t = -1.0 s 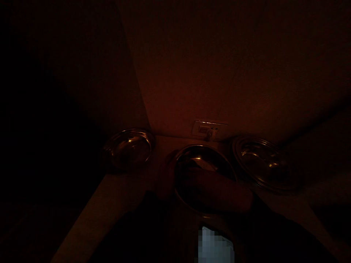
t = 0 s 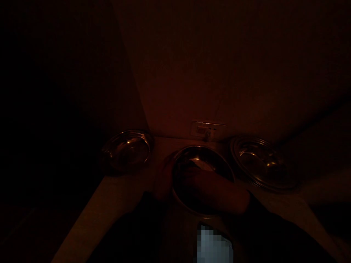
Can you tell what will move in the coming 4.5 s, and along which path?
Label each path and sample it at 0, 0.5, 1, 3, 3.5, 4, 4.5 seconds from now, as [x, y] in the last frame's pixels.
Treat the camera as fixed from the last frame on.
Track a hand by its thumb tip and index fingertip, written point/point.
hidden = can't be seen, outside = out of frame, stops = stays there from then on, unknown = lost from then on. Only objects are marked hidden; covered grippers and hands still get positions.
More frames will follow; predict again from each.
dark cleaning cloth: [188, 181] [190, 168] [187, 183] hidden [186, 177] [189, 174] [196, 172]
left hand: [177, 155]/[184, 152] [176, 157]/[181, 153] [176, 156]/[181, 154] [172, 156]/[175, 155] [173, 156]/[179, 153] stops
right hand: [190, 187]/[179, 187] [197, 174]/[187, 172] [192, 192]/[180, 196] unknown

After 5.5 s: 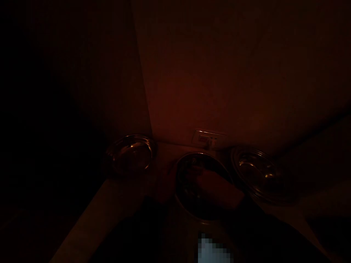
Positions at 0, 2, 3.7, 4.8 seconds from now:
deep steel bowl: [205, 187] [205, 185] [197, 185] [197, 181]
dark cleaning cloth: [191, 179] [189, 178] [184, 180] [182, 178]
left hand: [177, 162]/[184, 159] [177, 161]/[183, 159] [170, 163]/[173, 159] [168, 163]/[172, 159]
right hand: [193, 184]/[183, 181] [194, 185]/[182, 185] [188, 184]/[181, 183] [185, 183]/[176, 183]

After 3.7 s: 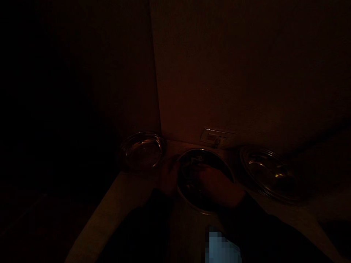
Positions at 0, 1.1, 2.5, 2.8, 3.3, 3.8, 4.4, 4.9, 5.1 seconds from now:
deep steel bowl: [206, 181] [206, 177] [207, 174] [206, 176] [208, 176] [208, 175] [206, 174] [208, 178] [208, 174]
dark cleaning cloth: [193, 176] [191, 174] [197, 167] [201, 175] [193, 171] [194, 169] [193, 161] [193, 173] [192, 169]
right hand: [197, 180]/[190, 179] [195, 179]/[185, 178] [201, 169]/[194, 166] [207, 181]/[194, 179] [198, 176]/[190, 176] [197, 175]/[188, 174] [193, 171]/[187, 170] [194, 180]/[186, 180] [192, 172]/[187, 172]

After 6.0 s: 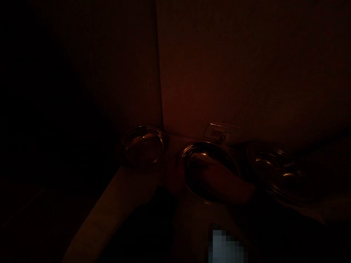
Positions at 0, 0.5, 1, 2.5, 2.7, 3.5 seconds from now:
dark cleaning cloth: [197, 172] [202, 178] [196, 169] hidden hidden [198, 177]
right hand: [198, 178]/[189, 180] [206, 184]/[193, 189] [197, 176]/[187, 178] unknown

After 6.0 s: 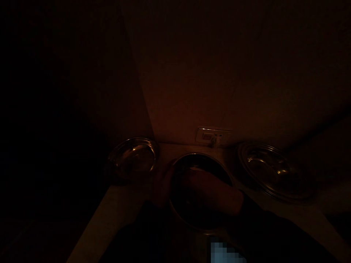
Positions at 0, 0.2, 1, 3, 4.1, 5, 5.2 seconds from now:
deep steel bowl: [201, 192] [201, 189] [199, 185] [199, 183] [199, 184] [198, 181] [197, 181]
dark cleaning cloth: [183, 181] [190, 173] [184, 179] [193, 173] hidden [186, 186] [190, 165]
left hand: [174, 164]/[180, 160] [174, 164]/[179, 160] [171, 164]/[175, 161] [170, 164]/[174, 159] [170, 164]/[177, 161] [170, 166]/[175, 161] [169, 163]/[173, 158]
right hand: [186, 193]/[179, 194] [195, 177]/[187, 176] [187, 185]/[179, 185] [200, 177]/[192, 174] unknown

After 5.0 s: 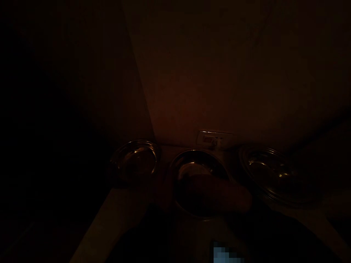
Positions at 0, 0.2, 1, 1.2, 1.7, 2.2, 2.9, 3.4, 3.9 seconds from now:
deep steel bowl: [200, 184] [199, 184] [201, 180] [201, 179] [200, 178] [200, 178] [202, 178] [197, 176] [196, 178]
dark cleaning cloth: [188, 188] [191, 167] [188, 183] [184, 177] [200, 164] [186, 181] [193, 183] [195, 161] [204, 158]
left hand: [172, 168]/[177, 163] [171, 166]/[175, 161] [167, 166]/[167, 159] [168, 164]/[168, 158] [169, 165]/[170, 157] [166, 166]/[167, 159] [167, 166]/[168, 159] [167, 165]/[168, 158] [165, 164]/[168, 158]
right hand: [195, 196]/[183, 199] [198, 174]/[189, 173] [186, 197]/[180, 201] [183, 188]/[178, 188] [206, 169]/[200, 169] [186, 192]/[178, 192] [198, 191]/[190, 193] [199, 166]/[189, 160] [211, 151]/[200, 141]

